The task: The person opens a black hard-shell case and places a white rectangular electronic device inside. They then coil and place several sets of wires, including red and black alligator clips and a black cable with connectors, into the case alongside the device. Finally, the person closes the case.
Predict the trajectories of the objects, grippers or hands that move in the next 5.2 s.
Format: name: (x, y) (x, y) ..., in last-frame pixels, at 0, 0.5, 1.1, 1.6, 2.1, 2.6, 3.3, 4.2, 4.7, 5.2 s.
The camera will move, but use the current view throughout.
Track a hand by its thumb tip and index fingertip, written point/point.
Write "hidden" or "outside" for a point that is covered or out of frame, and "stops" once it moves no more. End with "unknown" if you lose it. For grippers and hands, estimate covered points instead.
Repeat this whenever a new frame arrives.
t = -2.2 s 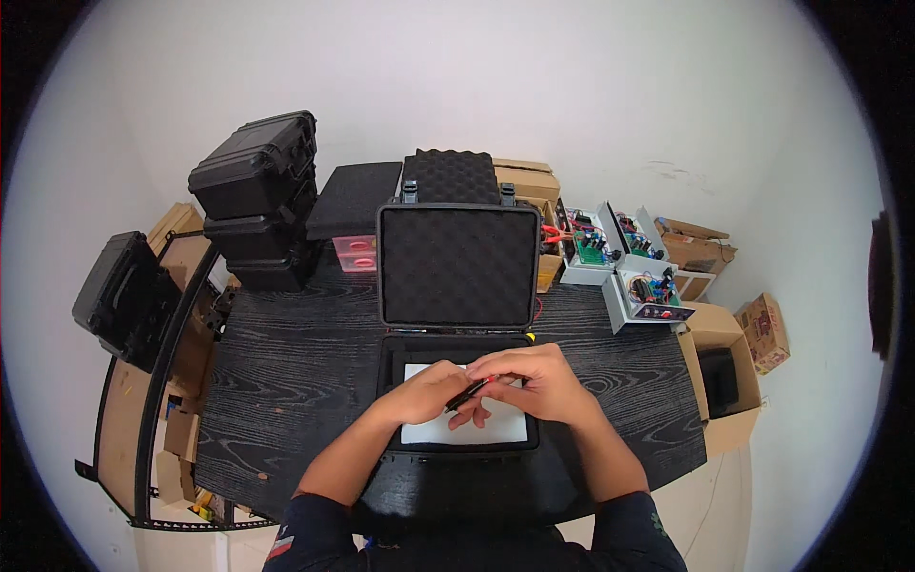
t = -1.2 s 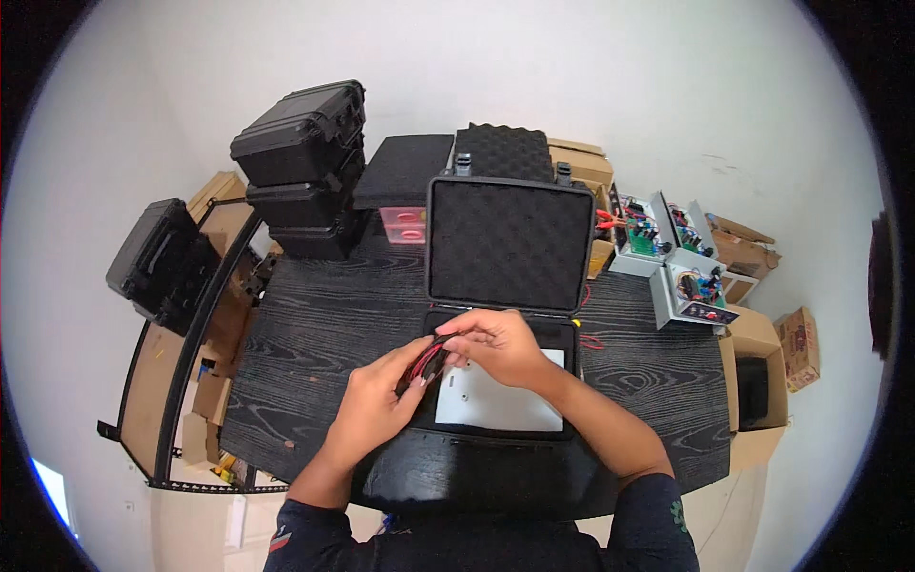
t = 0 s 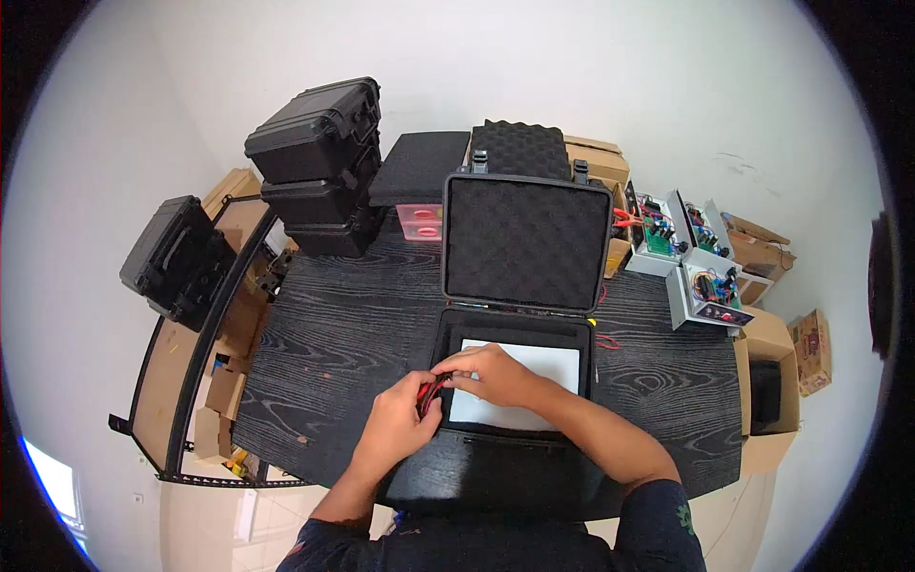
coiled red and black wires: (430, 390) (429, 388) (439, 388) (452, 378) hidden hidden hidden hidden hidden (436, 385)
black cable with alligator clips: (623, 219) (623, 219) (623, 219) (623, 219) (623, 219) (623, 219) (630, 209) (626, 174) (655, 194) (678, 279)
left hand: (437, 402)/(432, 378) (436, 389)/(432, 371) (443, 393)/(440, 379) (446, 381)/(440, 374) (442, 376)/(434, 379) (456, 383)/(445, 376) (461, 380)/(462, 350) (458, 378)/(462, 352) (510, 375)/(520, 350) (574, 376)/(577, 313)
right hand: (450, 385)/(434, 367) (446, 388)/(449, 379) (454, 381)/(453, 374) (453, 371)/(456, 364) (459, 362)/(460, 355) (587, 227)/(583, 231) (583, 209)/(587, 198) (642, 167)/(640, 169) (675, 183)/(673, 187) (711, 278)/(702, 274)

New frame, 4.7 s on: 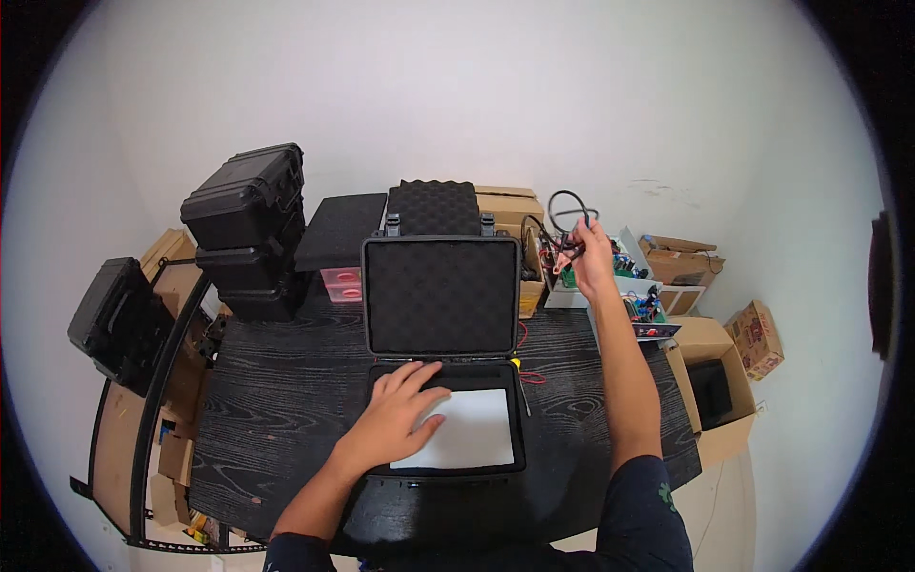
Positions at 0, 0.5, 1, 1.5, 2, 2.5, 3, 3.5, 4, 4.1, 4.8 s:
black cable with alligator clips: (563, 233) (589, 309) (533, 356) (496, 370) (479, 383) (445, 393) (476, 415) (462, 410) (434, 390) (435, 392) (475, 427)
left hand: (440, 420)/(447, 395) (500, 412)/(494, 355) (469, 381)/(483, 356) (432, 371)/(450, 341) (427, 378)/(453, 350) (446, 388)/(437, 322) (464, 439)/(494, 414) (437, 416)/(477, 408) (420, 391)/(407, 308) (423, 390)/(405, 308) (454, 461)/(502, 448)
right hand: (582, 219)/(580, 224) (621, 302)/(611, 300) (571, 349)/(564, 342) (585, 372)/(580, 368) (558, 385)/(548, 350) (493, 411)/(495, 404) (482, 446)/(484, 422) (479, 443)/(470, 380) (484, 429)/(463, 399) (486, 434)/(464, 407) (512, 417)/(502, 404)

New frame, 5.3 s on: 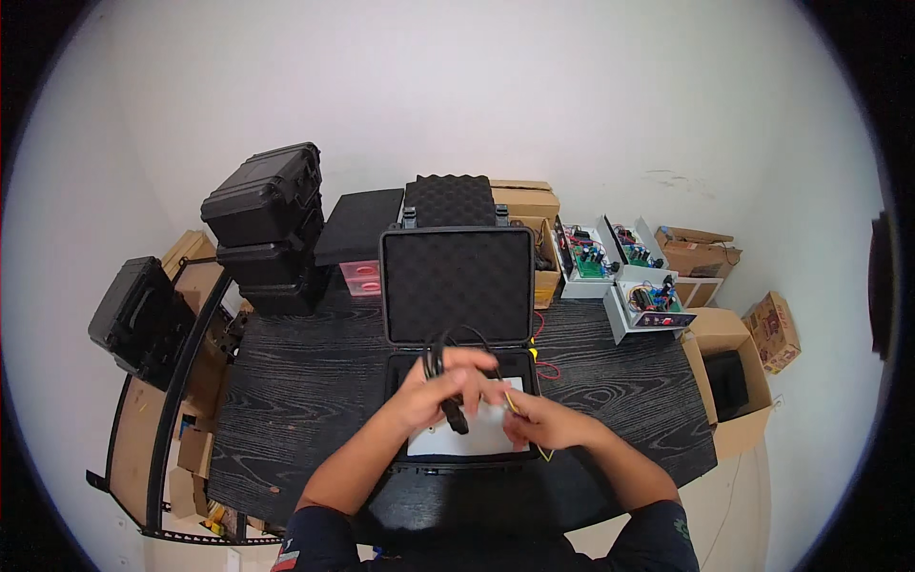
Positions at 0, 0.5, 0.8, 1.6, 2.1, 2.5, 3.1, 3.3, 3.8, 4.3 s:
black cable with alligator clips: (449, 379) (495, 384) (496, 431) (417, 356) (390, 363) (388, 370) (397, 370) (392, 374) (401, 369) (398, 370)
left hand: (463, 378)/(496, 360) (517, 382)/(533, 381) (515, 401)/(520, 463) (414, 368)/(420, 344) (384, 370)/(383, 347) (379, 368)/(378, 342) (403, 383)/(383, 342) (405, 384)/(390, 346) (399, 375)/(388, 346) (396, 376)/(387, 350)
right hand: (506, 418)/(488, 398) (522, 430)/(517, 417) (518, 431)/(513, 405) (430, 347)/(419, 328) (393, 353)/(385, 339) (408, 385)/(380, 340) (401, 381)/(388, 342) (395, 373)/(383, 349) (401, 363)/(393, 353) (403, 367)/(397, 353)

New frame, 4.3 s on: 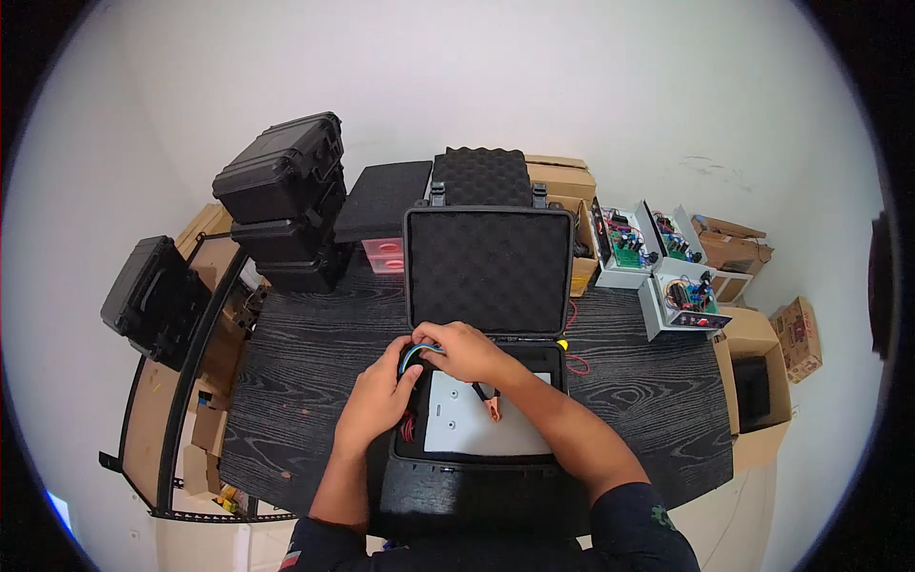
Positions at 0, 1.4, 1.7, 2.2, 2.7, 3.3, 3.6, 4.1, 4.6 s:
black cable with alligator clips: (419, 359) (451, 351) (461, 343) (474, 351) (484, 357) (468, 357) (459, 351) (431, 355) (440, 358)
left hand: (416, 366)/(408, 338) (429, 360)/(420, 352) (424, 352)/(433, 323) (444, 351)/(446, 337) (460, 355)/(479, 335) (446, 350)/(451, 344) (445, 351)/(447, 342) (432, 371)/(415, 338) (427, 389)/(415, 349)
right hand: (424, 355)/(419, 339) (479, 372)/(487, 345) (503, 362)/(505, 351) (512, 357)/(514, 348) (514, 384)/(521, 366) (482, 364)/(486, 349) (471, 358)/(475, 345) (479, 357)/(477, 351) (475, 365)/(476, 358)

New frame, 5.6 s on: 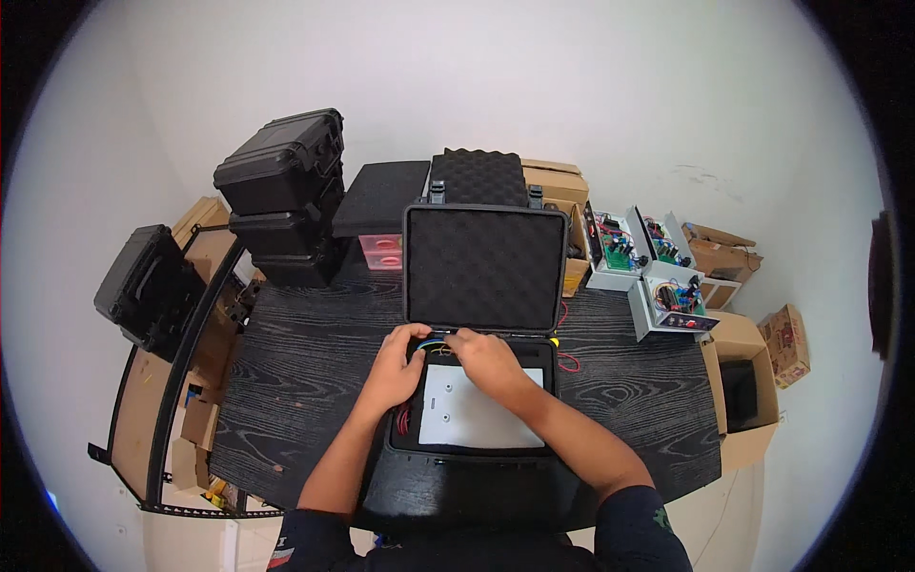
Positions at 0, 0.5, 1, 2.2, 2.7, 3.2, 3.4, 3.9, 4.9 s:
black cable with alligator clips: (432, 349) (446, 354) (458, 353) (414, 356) stops
black connector cable with red and blue leads: hidden hidden hidden (548, 267) (497, 371) (472, 347) (466, 348) (474, 348) (476, 351)
left hand: (420, 352)/(425, 330) (435, 363)/(437, 354) (455, 369)/(439, 356) (461, 332)/(458, 289) (477, 337)/(482, 331) (457, 342)/(460, 331) (451, 352)/(457, 341) (433, 350)/(436, 334) (427, 347)/(435, 341)
right hand: (460, 350)/(455, 346) (460, 355)/(458, 350) (568, 244)/(576, 241) (622, 269)/(610, 259) (521, 390)/(499, 353) (487, 354)/(471, 340) (485, 355)/(473, 343) (519, 350)/(516, 341) (523, 355)/(525, 350)

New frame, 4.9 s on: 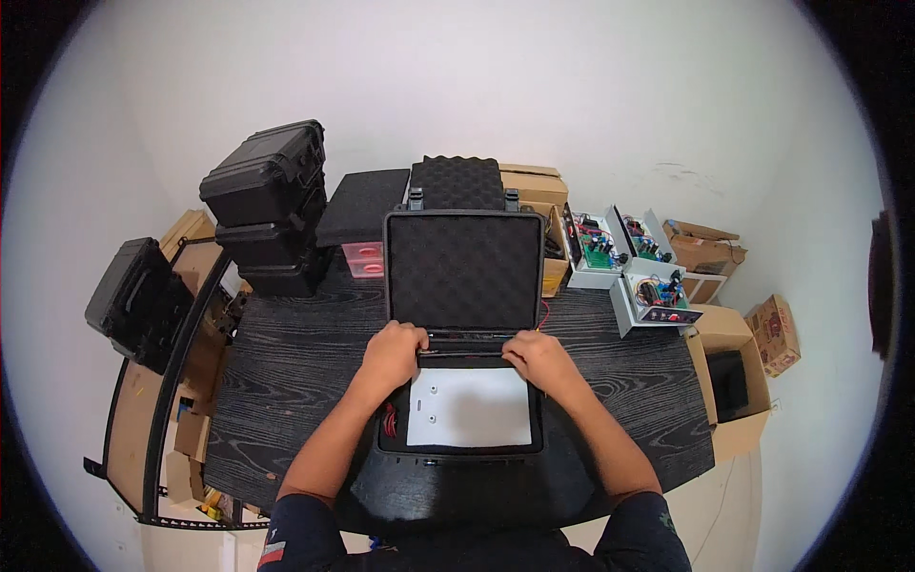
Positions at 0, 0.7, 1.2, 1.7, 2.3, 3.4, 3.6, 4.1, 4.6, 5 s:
black connector cable with red and black leads: hidden (554, 251) (600, 199) (490, 348) (457, 338) (450, 354) (451, 353) (450, 352) (453, 352) (468, 356)
left hand: (412, 351)/(420, 345) (449, 372)/(442, 359) (451, 376)/(445, 352) (448, 331)/(455, 310) (444, 337)/(445, 328) (402, 372)/(378, 346) (401, 374)/(379, 352) (400, 368)/(394, 343) (425, 364)/(426, 339) (438, 374)/(423, 343)
right hand: (507, 356)/(509, 351) (555, 250)/(559, 243) (634, 229)/(630, 223) (560, 341)/(546, 336) (467, 347)/(466, 333) (475, 363)/(476, 356) (475, 359)/(477, 355) (478, 360)/(474, 353) (482, 361)/(475, 352) (536, 268)/(554, 236)

